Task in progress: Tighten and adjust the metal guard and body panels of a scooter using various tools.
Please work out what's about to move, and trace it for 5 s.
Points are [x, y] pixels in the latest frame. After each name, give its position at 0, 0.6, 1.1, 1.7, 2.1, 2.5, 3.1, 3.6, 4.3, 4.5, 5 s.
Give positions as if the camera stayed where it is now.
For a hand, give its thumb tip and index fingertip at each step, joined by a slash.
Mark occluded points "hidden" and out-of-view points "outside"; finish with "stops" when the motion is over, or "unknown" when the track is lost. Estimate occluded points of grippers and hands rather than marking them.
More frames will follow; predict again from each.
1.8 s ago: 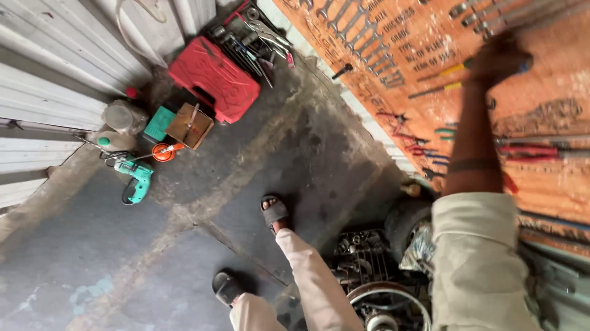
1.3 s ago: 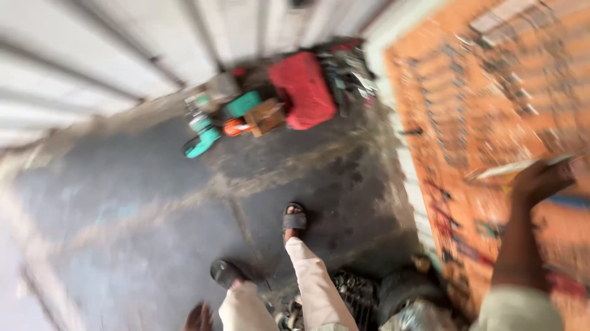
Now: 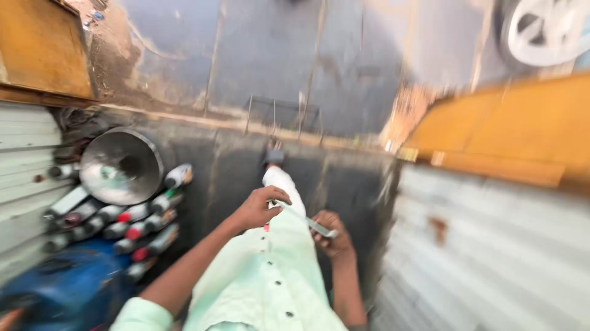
silver offset ring spanner: [306, 220] outside outside outside outside outside outside outside outside outside outside
left hand: [283, 208]/[292, 200] outside outside outside outside outside outside outside stops
right hand: [326, 214]/[320, 221] outside outside outside outside outside outside outside outside outside outside

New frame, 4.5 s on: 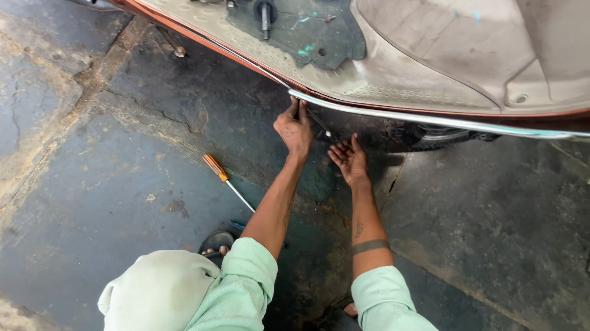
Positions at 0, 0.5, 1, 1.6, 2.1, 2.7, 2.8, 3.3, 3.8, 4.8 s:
silver offset ring spanner: [317, 120] [316, 120] [339, 119] [330, 130] [308, 109] [312, 113] [315, 113] [321, 113] [317, 117] [330, 114]
left hand: [301, 101]/[296, 95] [299, 99]/[291, 94] [300, 99]/[304, 98] [296, 97]/[303, 102] [285, 92]/[286, 75] [290, 99]/[307, 56] [290, 102]/[308, 57] [291, 98]/[311, 57] [290, 103]/[313, 61] [293, 104]/[314, 60]
right hand: [350, 134]/[340, 144] [335, 128]/[320, 121] [340, 128]/[352, 120] [325, 115]/[321, 111] [315, 104]/[306, 105] [322, 108]/[313, 109] [325, 108]/[315, 109] [334, 116]/[326, 119] [305, 106]/[307, 103] [323, 109]/[316, 109]

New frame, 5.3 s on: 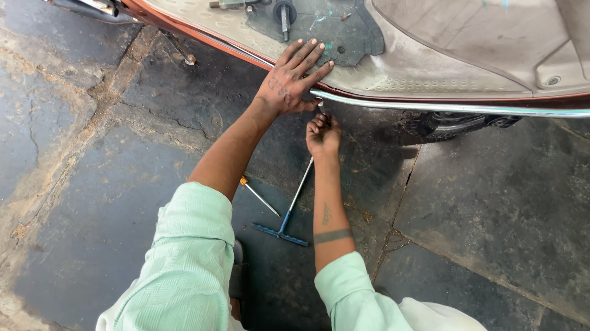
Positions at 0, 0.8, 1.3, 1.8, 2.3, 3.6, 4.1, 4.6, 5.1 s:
silver offset ring spanner: [324, 115] [334, 118] [336, 128] [322, 111] [341, 115] [333, 115] [353, 128] [319, 109] [353, 114]
right hand: [333, 114]/[327, 116] [343, 116]/[331, 119] [335, 117]/[336, 112] [334, 110]/[325, 108] [345, 110]/[339, 108] [348, 116]/[340, 115] [355, 118]/[343, 113] [322, 104]/[321, 102] [355, 112]/[348, 113]

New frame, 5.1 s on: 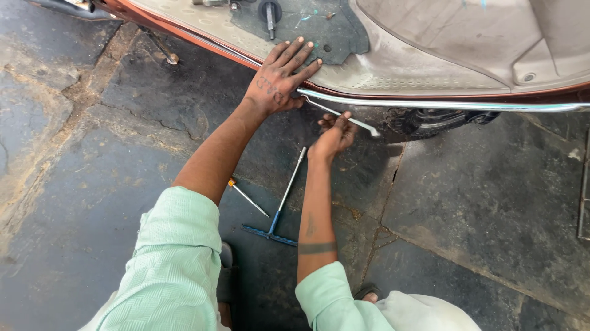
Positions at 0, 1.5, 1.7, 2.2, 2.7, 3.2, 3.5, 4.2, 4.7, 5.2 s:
silver offset ring spanner: [342, 116] [343, 131] [322, 121] [338, 117] [329, 124] [305, 114] [342, 115] [309, 115] [323, 111] [317, 119]
right hand: [344, 114]/[337, 115] [345, 121]/[335, 116] [336, 118]/[324, 113] [343, 114]/[332, 111] [344, 126]/[334, 121] [312, 113]/[308, 111] [340, 119]/[338, 112] [320, 114]/[312, 109] [324, 109]/[327, 106] [332, 118]/[321, 115]

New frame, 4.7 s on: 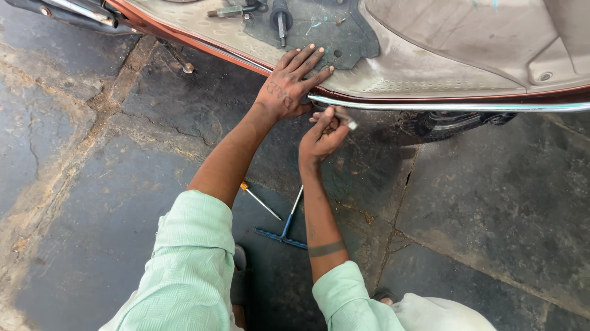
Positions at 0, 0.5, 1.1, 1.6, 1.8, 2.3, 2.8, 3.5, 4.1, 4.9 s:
silver offset ring spanner: [336, 114] [328, 122] [350, 128] [315, 161] [315, 146] [329, 125] [359, 120] [338, 127] [314, 120] [337, 123]
left hand: [310, 110]/[333, 69] [308, 112]/[331, 67] [308, 112]/[332, 66] [312, 105]/[327, 68] [311, 105]/[326, 70] [309, 98]/[339, 94] [304, 109]/[338, 104] stops
right hand: [336, 111]/[340, 108] [344, 121]/[333, 117] [350, 120]/[350, 117] [319, 153]/[313, 160] [325, 142]/[318, 144] [339, 121]/[331, 119] [354, 116]/[349, 115] [348, 121]/[337, 118] [322, 119]/[316, 115] [350, 122]/[339, 119]

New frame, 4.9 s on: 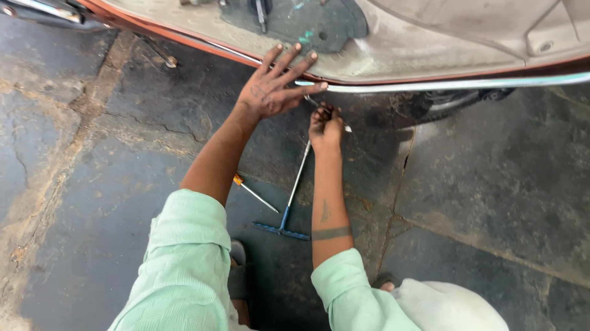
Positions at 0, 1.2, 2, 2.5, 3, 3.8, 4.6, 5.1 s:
silver offset ring spanner: [327, 112] [336, 115] [307, 110] [338, 111] [308, 149] [286, 146] stops
left hand: [301, 105]/[328, 90] [300, 107]/[325, 93] [301, 104]/[328, 67] [299, 99]/[327, 67] [300, 98]/[315, 57] [295, 96]/[312, 58] stops
right hand: [341, 109]/[330, 107] [332, 110]/[333, 104] [314, 111]/[307, 106] [334, 107]/[330, 103] [312, 141]/[306, 145] [302, 90]/[298, 92] [298, 92]/[296, 91] [308, 93]/[299, 91]

